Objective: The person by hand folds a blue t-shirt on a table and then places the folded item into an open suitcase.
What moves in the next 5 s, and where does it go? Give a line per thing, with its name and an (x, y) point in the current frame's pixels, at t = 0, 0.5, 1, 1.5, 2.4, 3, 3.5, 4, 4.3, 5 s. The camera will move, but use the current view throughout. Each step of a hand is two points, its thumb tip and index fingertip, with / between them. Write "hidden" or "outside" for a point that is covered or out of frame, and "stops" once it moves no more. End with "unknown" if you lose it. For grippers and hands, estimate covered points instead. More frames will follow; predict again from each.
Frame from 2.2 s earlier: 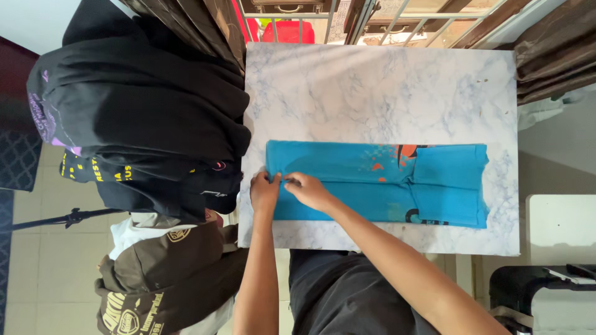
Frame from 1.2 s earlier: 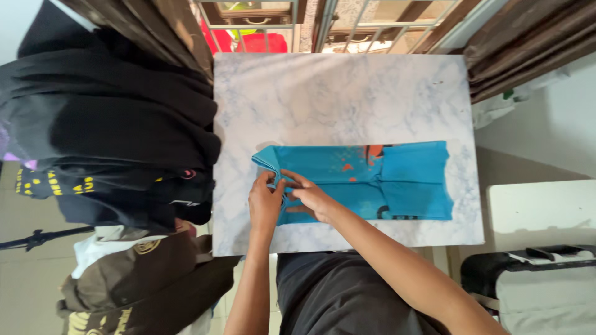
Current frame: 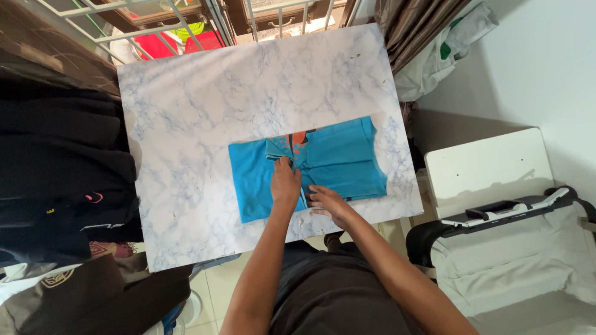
left hand: (299, 171)/(289, 164) (300, 176)/(294, 169) (259, 191)/(243, 175) (242, 170)/(239, 153) (233, 148)/(228, 147) (245, 167)/(243, 147) (262, 171)/(240, 147) (258, 193)/(254, 171) (269, 195)/(253, 172) (270, 195)/(255, 172)
right hand: (313, 196)/(311, 187) (311, 196)/(309, 189) (304, 196)/(311, 189) (304, 194)/(311, 191) (286, 136)/(291, 136) (253, 168)/(247, 149) (279, 156)/(287, 131) (262, 197)/(259, 175) (275, 203)/(274, 177) (287, 220)/(285, 195)

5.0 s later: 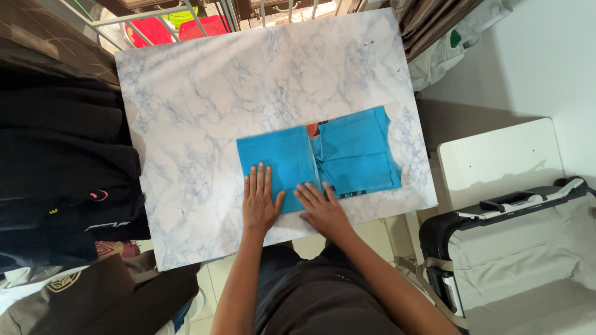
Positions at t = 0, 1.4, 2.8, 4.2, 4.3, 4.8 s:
blue t-shirt: (319, 162) (319, 162) (319, 162) (279, 182) (279, 181) (289, 181)
left hand: (283, 190)/(267, 167) (253, 179)/(241, 138) (276, 187)/(257, 171) (209, 192)/(201, 190) (212, 191)/(204, 188) (236, 186)/(230, 181)
right hand: (301, 216)/(298, 191) (254, 170)/(247, 146) (303, 193)/(300, 164) (280, 188)/(278, 176) (268, 186)/(267, 175) (267, 188)/(266, 175)

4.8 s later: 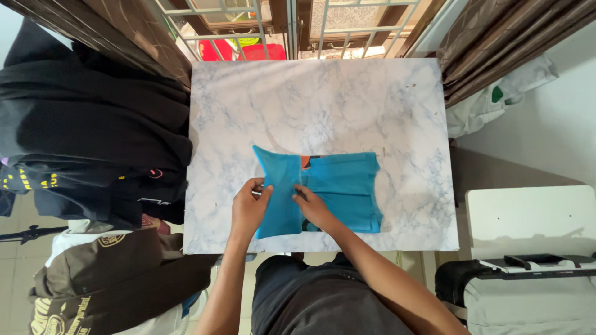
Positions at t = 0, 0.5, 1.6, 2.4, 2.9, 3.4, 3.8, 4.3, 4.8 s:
blue t-shirt: (317, 194) (343, 191) stops
left hand: (271, 187)/(266, 182) (325, 187)/(318, 180) (363, 187)/(360, 180) (362, 158)/(366, 151) (364, 157)/(365, 152) (365, 155)/(363, 151) (367, 156)/(365, 151) (368, 159)/(364, 146) (365, 159)/(362, 152)
right hand: (295, 197)/(295, 186) (337, 171)/(322, 163) (388, 200)/(381, 195) (366, 228)/(371, 228) (366, 228)/(372, 229) (368, 229)/(372, 231) (370, 230)/(373, 230) (370, 225)/(382, 222) (365, 221)/(369, 225)

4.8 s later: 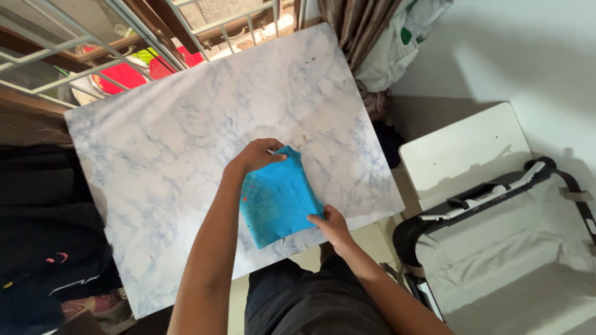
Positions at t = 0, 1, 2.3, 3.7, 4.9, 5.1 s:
blue t-shirt: (280, 197) (231, 155) (250, 177) (265, 195) (257, 197) (257, 197)
left hand: (286, 157)/(283, 150) (185, 181)/(180, 171) (267, 225)/(267, 206) (216, 174)/(211, 174) (231, 220)/(221, 208) (242, 215)/(227, 199)
right hand: (309, 217)/(317, 218) (272, 172)/(266, 162) (265, 182)/(249, 170) (291, 156)/(295, 156) (267, 222)/(271, 197) (253, 223)/(253, 200)

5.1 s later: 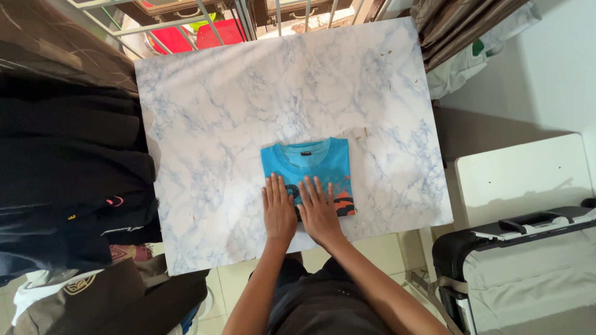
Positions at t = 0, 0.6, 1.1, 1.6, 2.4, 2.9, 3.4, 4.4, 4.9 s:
left hand: (290, 195)/(279, 176) (294, 195)/(285, 175) (302, 195)/(285, 174) (300, 189)/(285, 169) (291, 157)/(280, 139) (293, 157)/(289, 136) (293, 157)/(288, 136) (291, 157)/(276, 137) (291, 156)/(275, 136)
right hand: (300, 205)/(303, 182) (299, 205)/(298, 184) (339, 196)/(347, 173) (309, 205)/(308, 181) (316, 157)/(329, 133) (315, 157)/(327, 131) (314, 156)/(327, 131) (314, 158)/(327, 134) (320, 158)/(334, 132)

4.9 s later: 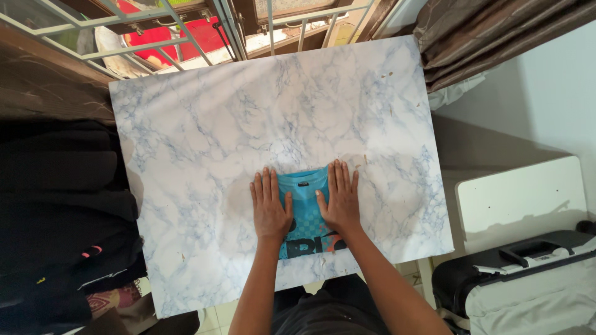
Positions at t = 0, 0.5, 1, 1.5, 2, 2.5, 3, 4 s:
left hand: (288, 192)/(271, 170) (283, 193)/(269, 171) (268, 183)/(263, 178) (267, 180)/(263, 174) (286, 197)/(278, 176) (268, 240)/(258, 225) (267, 238)/(262, 236) (307, 251)/(280, 225)
right hand: (318, 192)/(333, 164) (320, 191)/(335, 164) (342, 172)/(346, 167) (342, 171)/(346, 167) (323, 195)/(332, 169) (357, 228)/(349, 208) (334, 243)/(340, 221) (323, 250)/(329, 221)

